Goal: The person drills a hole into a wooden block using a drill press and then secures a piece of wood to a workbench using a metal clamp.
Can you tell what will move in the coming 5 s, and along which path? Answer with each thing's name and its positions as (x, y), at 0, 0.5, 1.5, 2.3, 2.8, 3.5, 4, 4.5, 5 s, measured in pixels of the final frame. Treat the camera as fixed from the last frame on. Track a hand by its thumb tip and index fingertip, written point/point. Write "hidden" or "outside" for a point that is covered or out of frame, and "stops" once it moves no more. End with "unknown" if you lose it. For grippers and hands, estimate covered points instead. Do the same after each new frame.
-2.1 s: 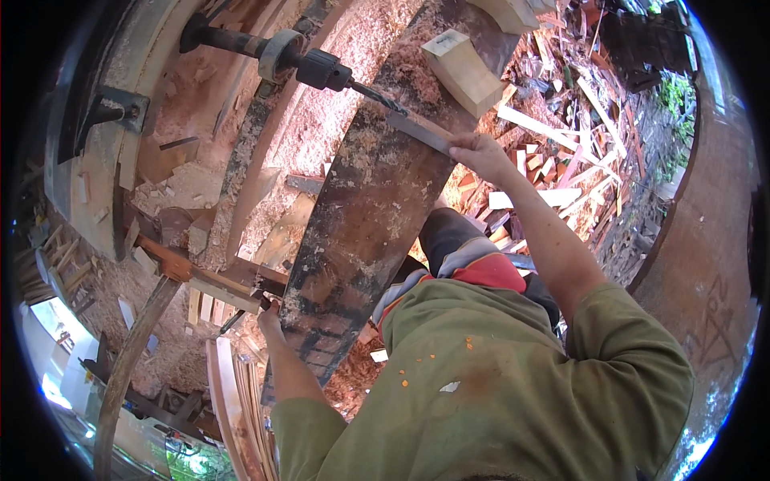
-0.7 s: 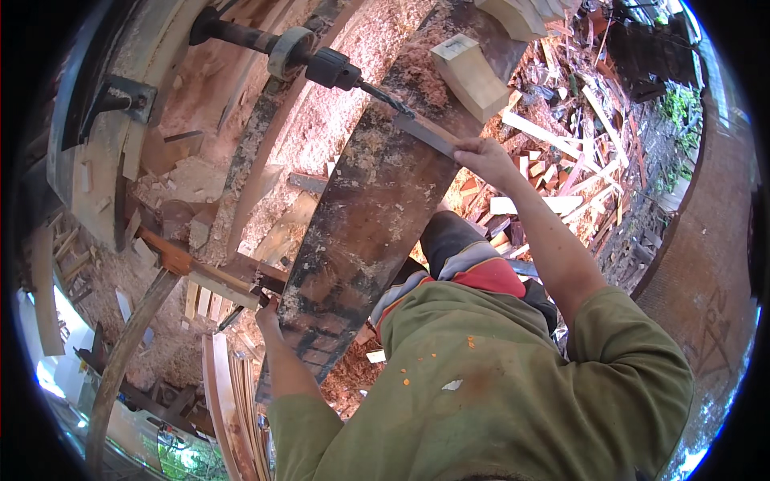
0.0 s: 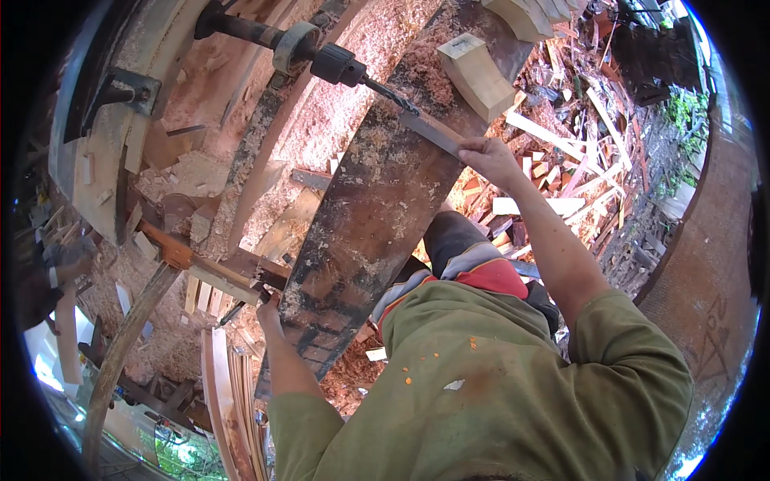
steel ruler: (437, 137) (438, 138) (440, 138) (303, 183) (135, 246) hidden hidden hidden hidden
blue metal C-clamp: (259, 292) (259, 291) (256, 292) (255, 286) (254, 286) (252, 272) stops
left hand: (276, 289)/(274, 304) (277, 288)/(275, 303) (269, 286)/(273, 300) (264, 286)/(273, 295) (258, 283)/(273, 289) (261, 273)/(271, 273) stops
right hand: (463, 156)/(458, 150) (462, 155)/(459, 150) (463, 154)/(457, 149) (356, 212)/(344, 204) (166, 268)/(163, 257) unknown

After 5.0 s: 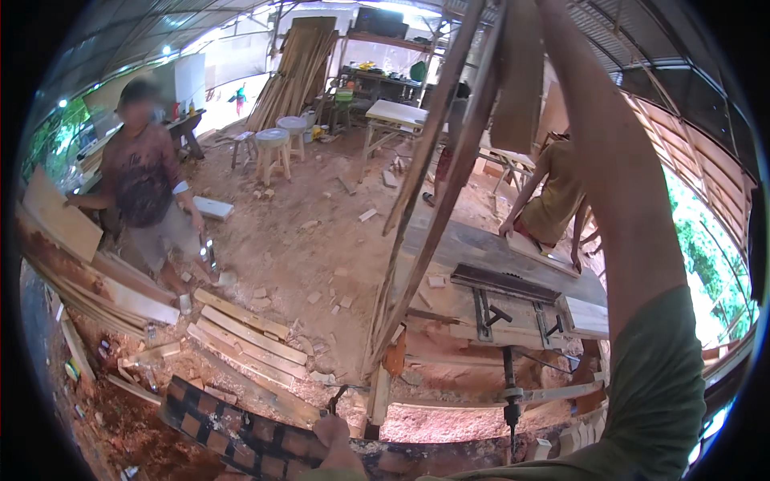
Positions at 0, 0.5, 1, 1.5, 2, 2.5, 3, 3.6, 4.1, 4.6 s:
blue metal C-clamp: (332, 405) (333, 407) (338, 405) (332, 404) (327, 373) (378, 431) (369, 438) (367, 438) (369, 436) (364, 430)
left hand: (339, 417)/(333, 423) (338, 419)/(338, 422) (337, 420)/(336, 424) (334, 415)/(331, 424) (334, 384)/(324, 386) (352, 422)/(352, 418) (371, 439)/(364, 423) (364, 430)/(356, 428) (355, 429)/(348, 431) (353, 427)/(347, 429)
right hand: (520, 11)/(520, 9) (518, 52)/(518, 47) (520, 83)/(519, 77) (501, 299)/(500, 290) (479, 476)/(481, 467) (404, 440)/(407, 421) (396, 460)/(393, 452) (416, 467)/(396, 450) (394, 458)/(386, 446) (390, 449)/(386, 435)

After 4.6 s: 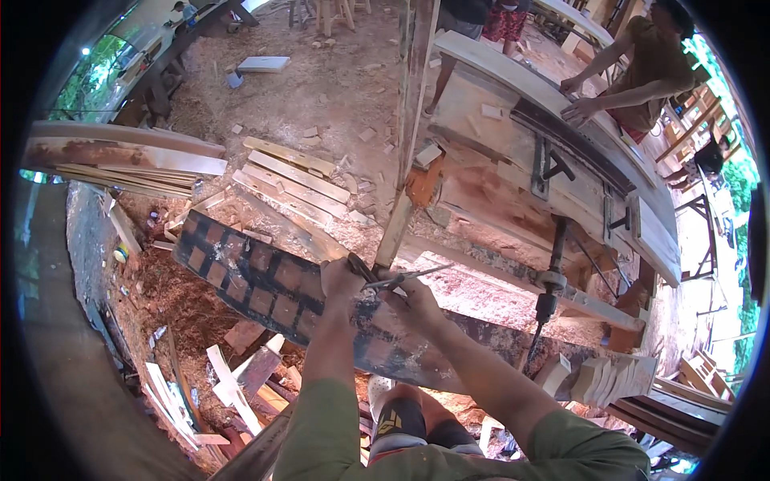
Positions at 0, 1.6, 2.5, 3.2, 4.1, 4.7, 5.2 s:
blue metal C-clamp: (366, 273) (371, 250) (364, 257) (366, 251) (368, 251) (357, 257) (361, 254)
left hand: (360, 270)/(354, 271) (372, 255)/(362, 238) (378, 259)/(365, 238) (370, 244)/(360, 229) stops
right hand: (381, 301)/(383, 281) (391, 273)/(399, 247) (358, 279)/(364, 262) (365, 275)/(367, 266) (372, 268)/(373, 258) (360, 282)/(369, 269) (372, 277)/(375, 266)

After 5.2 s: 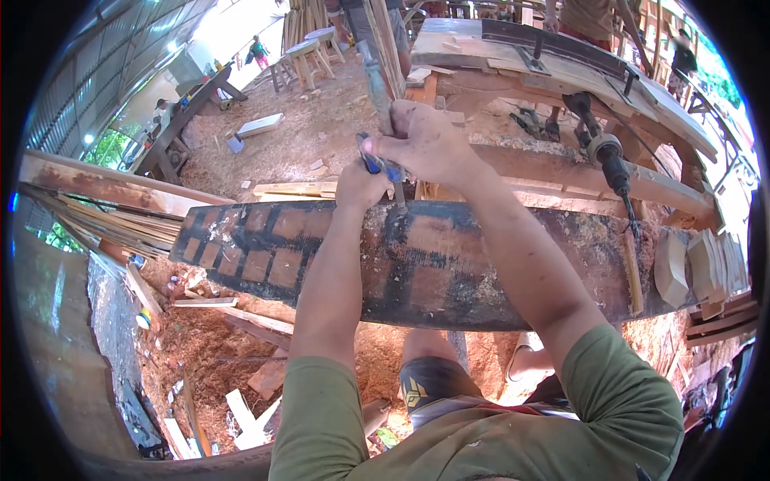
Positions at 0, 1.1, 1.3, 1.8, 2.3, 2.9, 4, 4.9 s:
left hand: (391, 167)/(376, 167) (406, 194)/(389, 178) (400, 178)/(383, 171) (392, 170)/(377, 168) (390, 171)/(378, 169) (390, 169)/(376, 170) stops
right hand: (389, 143)/(391, 136) (385, 129)/(381, 129) (380, 133)/(375, 134) (380, 124)/(384, 124) (383, 131)/(387, 121) (383, 128)/(391, 122) (384, 142)/(384, 130) (384, 138)/(388, 131)

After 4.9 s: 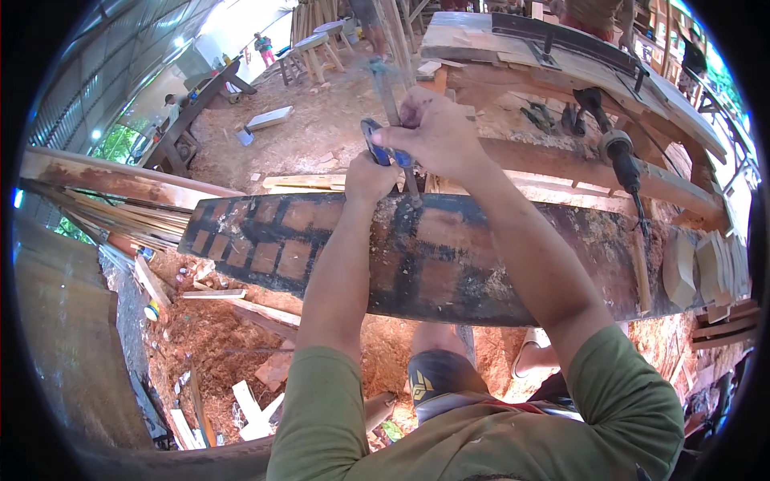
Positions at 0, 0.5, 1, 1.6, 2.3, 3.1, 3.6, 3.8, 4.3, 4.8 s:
blue metal C-clamp: (384, 144) (388, 134) (384, 129) (382, 133) (387, 128) (385, 129) (384, 132) (389, 128) (389, 127) (383, 133)
right hand: (398, 128)/(402, 121) (391, 125)/(390, 108) (395, 115)/(385, 104) (397, 107)/(391, 99) (399, 103)/(398, 89) (392, 108)/(397, 100) (383, 109)/(389, 102) (388, 110)/(395, 107) (387, 113)/(393, 106) (397, 114)/(405, 104)

